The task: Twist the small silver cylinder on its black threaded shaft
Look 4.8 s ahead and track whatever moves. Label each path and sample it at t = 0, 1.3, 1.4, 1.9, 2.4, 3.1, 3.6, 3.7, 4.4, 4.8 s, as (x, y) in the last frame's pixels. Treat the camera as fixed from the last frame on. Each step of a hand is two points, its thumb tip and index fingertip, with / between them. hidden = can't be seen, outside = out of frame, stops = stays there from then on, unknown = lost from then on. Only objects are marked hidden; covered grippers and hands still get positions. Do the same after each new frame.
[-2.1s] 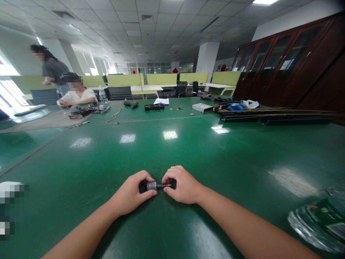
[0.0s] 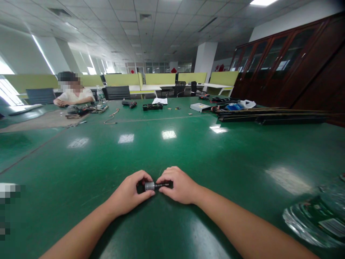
black coil spring piece: (167, 185) (167, 184) (167, 184) (167, 184) (169, 184) (170, 182) (172, 179) (171, 179) (168, 183) (166, 185)
left hand: (153, 192)/(153, 185) (153, 191)/(153, 185) (153, 191)/(152, 185) (153, 191)/(152, 185) (152, 190)/(152, 185) (151, 187)/(151, 183) (150, 185)/(150, 181) (150, 186)/(150, 181) (152, 191)/(151, 184) (153, 191)/(151, 184)
right hand: (160, 190)/(156, 186) (161, 191)/(158, 187) (161, 191)/(159, 187) (161, 190)/(161, 186) (163, 189)/(163, 185) (165, 186)/(165, 184) (167, 183)/(167, 181) (164, 184)/(164, 182) (161, 188)/(157, 185) (160, 191)/(155, 185)

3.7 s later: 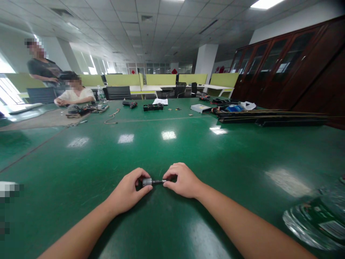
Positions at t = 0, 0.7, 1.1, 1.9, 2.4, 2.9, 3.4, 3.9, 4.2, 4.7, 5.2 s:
black coil spring piece: (171, 179) (168, 183) (166, 185) (166, 185) (167, 184) (168, 184) (169, 183) (171, 183) (175, 180) (171, 183) (169, 184)
right hand: (164, 185)/(164, 182) (161, 188)/(157, 185) (160, 192)/(155, 185) (160, 190)/(156, 185) (161, 190)/(158, 186) (162, 189)/(161, 185) (164, 189)/(164, 185) (166, 188)/(166, 186) (170, 185)/(170, 184) (166, 189)/(157, 180) (163, 187)/(158, 186)

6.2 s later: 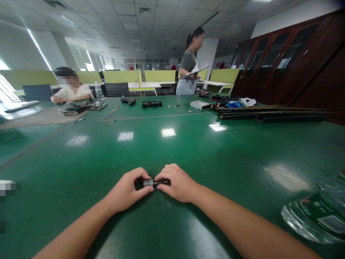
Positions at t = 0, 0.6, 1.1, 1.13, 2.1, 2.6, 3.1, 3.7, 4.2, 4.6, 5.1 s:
black coil spring piece: (164, 182) (165, 182) (166, 182) (166, 182) (168, 181) (170, 177) (171, 176) (167, 181) stops
right hand: (157, 188)/(154, 184) (158, 188)/(155, 185) (160, 187)/(157, 184) (160, 187)/(157, 184) (162, 187)/(162, 184) (165, 181)/(165, 179) (163, 181)/(162, 179) (160, 186)/(156, 183) (159, 188)/(156, 183) (158, 189)/(153, 184) (160, 188)/(157, 184)

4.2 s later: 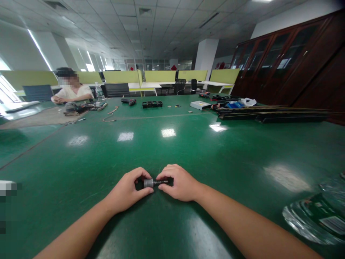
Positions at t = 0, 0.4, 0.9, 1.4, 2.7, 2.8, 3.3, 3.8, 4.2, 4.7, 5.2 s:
black coil spring piece: (167, 182) (166, 183) (167, 182) (166, 182) (173, 172) (175, 172) (168, 179) stops
left hand: (151, 189)/(150, 182) (152, 188)/(149, 183) (151, 188)/(149, 184) (151, 189)/(149, 184) (149, 183)/(147, 178) (149, 182)/(146, 177) (150, 185)/(149, 179) stops
right hand: (160, 188)/(156, 183) (158, 189)/(154, 184) (161, 188)/(157, 184) (160, 190)/(159, 184) (169, 177)/(167, 175) (170, 175)/(169, 174) (162, 183)/(157, 179) (160, 185)/(156, 181) (159, 185)/(155, 182) (162, 185)/(156, 182) (161, 185)/(159, 182)

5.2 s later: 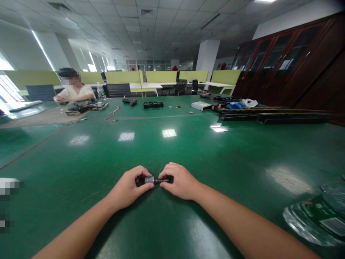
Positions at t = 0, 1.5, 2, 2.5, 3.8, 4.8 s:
black coil spring piece: (167, 180) (172, 173) (169, 178) (166, 182) (169, 179) (174, 174)
right hand: (161, 185)/(159, 182) (170, 176)/(167, 175) (163, 182)/(157, 178) (158, 187)/(154, 182) (163, 183)/(161, 181) (169, 179)/(166, 178)

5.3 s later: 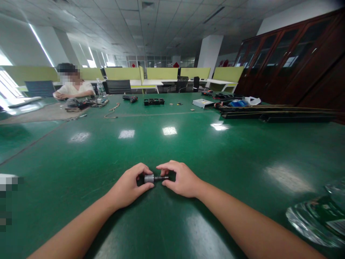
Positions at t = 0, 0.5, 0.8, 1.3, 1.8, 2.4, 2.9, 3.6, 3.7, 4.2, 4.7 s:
black coil spring piece: (171, 176) (167, 180) (167, 180) (167, 180) (167, 179) (168, 178) (169, 176) (174, 172) (175, 170) (170, 176) (168, 178)
left hand: (152, 184)/(152, 177) (154, 187)/(153, 181) (155, 186)/(154, 180) (155, 186)/(155, 180) (155, 182)/(153, 179) (154, 178)/(154, 179) (154, 176)/(153, 178) (152, 175)/(154, 174) (152, 175)/(154, 174) (153, 180)/(155, 176) (155, 186)/(153, 179)
right hand: (165, 182)/(156, 170) (158, 184)/(155, 180) (159, 185)/(156, 182) (159, 186)/(158, 182) (160, 184)/(159, 181) (162, 182)/(160, 180) (163, 181)/(161, 179) (169, 175)/(168, 174) (171, 174)/(169, 172) (163, 180)/(158, 176) (161, 183)/(158, 180)

